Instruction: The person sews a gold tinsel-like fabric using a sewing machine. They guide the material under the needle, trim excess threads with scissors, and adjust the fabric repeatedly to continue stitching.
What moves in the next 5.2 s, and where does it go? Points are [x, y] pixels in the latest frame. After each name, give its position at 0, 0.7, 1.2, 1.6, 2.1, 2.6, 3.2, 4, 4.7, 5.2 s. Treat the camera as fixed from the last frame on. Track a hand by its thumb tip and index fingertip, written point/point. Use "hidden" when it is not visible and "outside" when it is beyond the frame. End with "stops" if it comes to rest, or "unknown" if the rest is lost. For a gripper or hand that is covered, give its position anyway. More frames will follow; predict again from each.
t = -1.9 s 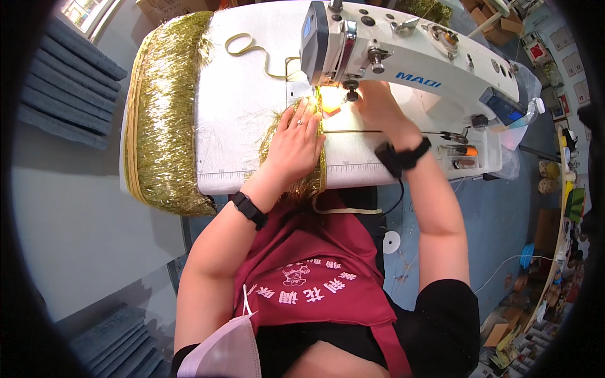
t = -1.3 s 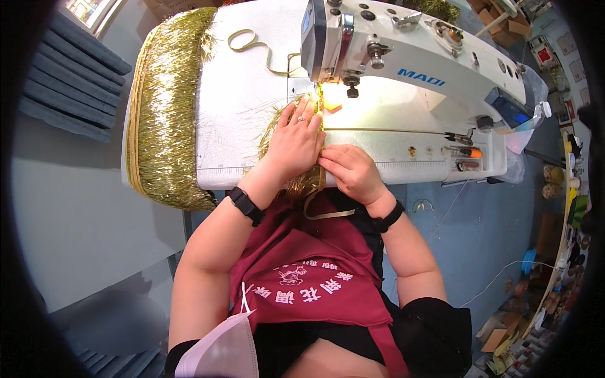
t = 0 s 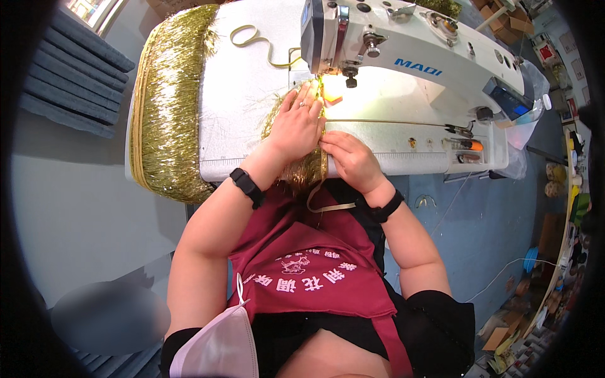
gold tinsel fringe strip: [295, 151] [304, 146] [292, 125] [292, 126] [292, 125] [290, 129] [291, 130] [294, 128] [297, 124] [298, 121]
narrow gold ribbon: [323, 159] [322, 158] [320, 164] [318, 181] [321, 155] [323, 150] [323, 158] [324, 158] [324, 157] [317, 158]
left hand: [321, 118]/[317, 102] [307, 115]/[309, 98] [307, 164]/[320, 146] [315, 176]/[326, 159] [311, 175]/[321, 157] [327, 195]/[336, 178] [329, 209]/[338, 193] [333, 216]/[339, 198] [334, 218]/[338, 196] [329, 219]/[333, 199]
right hand: [333, 152]/[324, 145] [343, 168]/[339, 161] [317, 186]/[324, 181] [313, 220]/[323, 221] [341, 171]/[331, 156] [324, 189]/[328, 174] [328, 196]/[328, 180] [329, 198]/[329, 183] [331, 197]/[329, 181] [328, 199]/[331, 189]

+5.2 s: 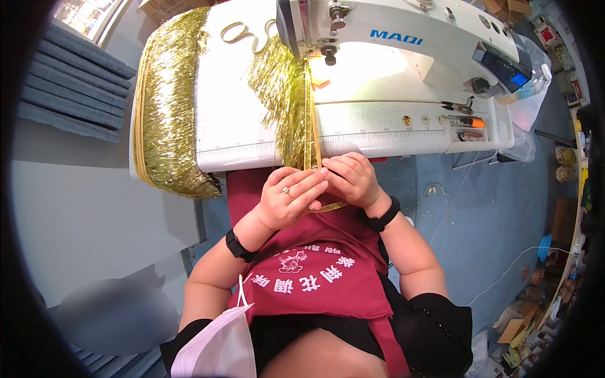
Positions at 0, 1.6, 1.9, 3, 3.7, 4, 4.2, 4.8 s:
gold tinsel fringe strip: [286, 106] [274, 88] [284, 99] [285, 105] stops
narrow gold ribbon: [308, 142] [285, 118] [309, 143] [317, 145] stops
left hand: [323, 202]/[325, 181] [283, 183]/[283, 153] [315, 196]/[321, 176] [326, 196]/[330, 177] stops
right hand: [323, 184]/[325, 173] [289, 137]/[295, 132] [289, 208]/[280, 200] [328, 176]/[332, 166] [331, 183]/[329, 173] stops

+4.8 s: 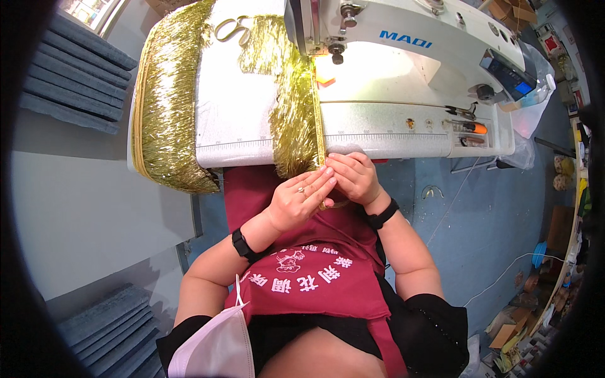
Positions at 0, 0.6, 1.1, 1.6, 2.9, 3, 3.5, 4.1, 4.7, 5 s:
gold tinsel fringe strip: [293, 102] [291, 104] [288, 89] [282, 108] [285, 113] [285, 114] [289, 110] [292, 108] [292, 102] [291, 98]
narrow gold ribbon: [320, 140] [317, 139] [293, 118] [309, 134] [321, 142] [322, 142] [319, 142] [320, 141] [319, 137] [313, 132]
left hand: [330, 199]/[332, 178] [329, 197]/[332, 176] [300, 165]/[297, 154] [319, 189]/[320, 179] [332, 200]/[337, 182] [332, 200]/[336, 182] [330, 200]/[334, 181] [330, 200]/[333, 178] [331, 196]/[332, 173] [325, 193]/[325, 172]
right hand: [332, 179]/[330, 170] [327, 177]/[331, 172] [302, 121]/[317, 100] [284, 193]/[274, 186] [329, 179]/[329, 168] [329, 180]/[329, 169] [328, 183]/[328, 171] [329, 180]/[327, 169] [327, 175]/[326, 166] [323, 175]/[326, 166]

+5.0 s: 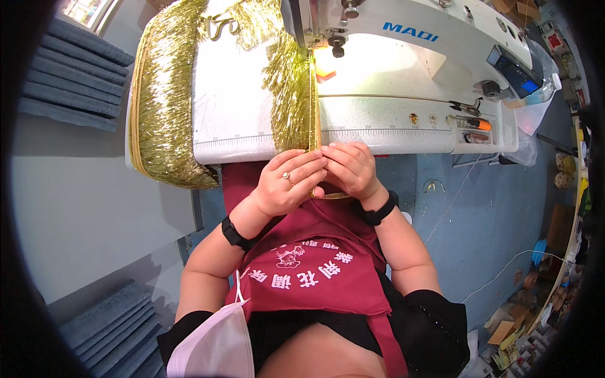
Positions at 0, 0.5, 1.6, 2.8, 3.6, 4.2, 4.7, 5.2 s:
gold tinsel fringe strip: [290, 93] [288, 85] [285, 100] [286, 101] [287, 105] [289, 102] [292, 99] [292, 91]
narrow gold ribbon: [313, 128] [298, 119] [312, 127] [316, 127] [322, 133] [320, 132] [319, 131] [318, 122]
left hand: [325, 190]/[325, 169] [312, 171]/[309, 158] [321, 182]/[320, 174] [328, 185]/[326, 174] [333, 190]/[339, 172] [331, 192]/[336, 173] [332, 194]/[334, 172] [327, 183]/[337, 169]
right hand: [323, 171]/[327, 163] [311, 133]/[328, 109] [335, 108]/[343, 109] [360, 153]/[371, 137] [330, 168]/[329, 158] [331, 172]/[329, 161] [329, 171]/[328, 160] [328, 164]/[324, 156]

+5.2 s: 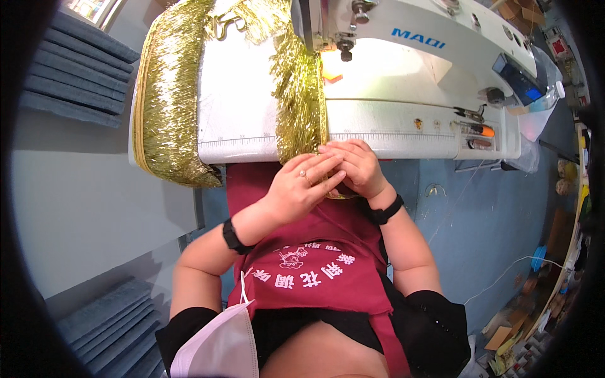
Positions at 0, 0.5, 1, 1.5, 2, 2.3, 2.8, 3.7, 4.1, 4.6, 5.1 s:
gold tinsel fringe strip: [299, 93] [291, 94] [279, 112] [279, 95] [281, 96] [282, 97] [286, 98] stops
narrow gold ribbon: [323, 125] [325, 124] [320, 124] [320, 108] [323, 130] stops
left hand: [331, 186]/[342, 172] outside [257, 55]/[274, 46] [318, 154]/[333, 135] [334, 194]/[340, 173] [334, 195]/[340, 173] [335, 201]/[340, 175] stops

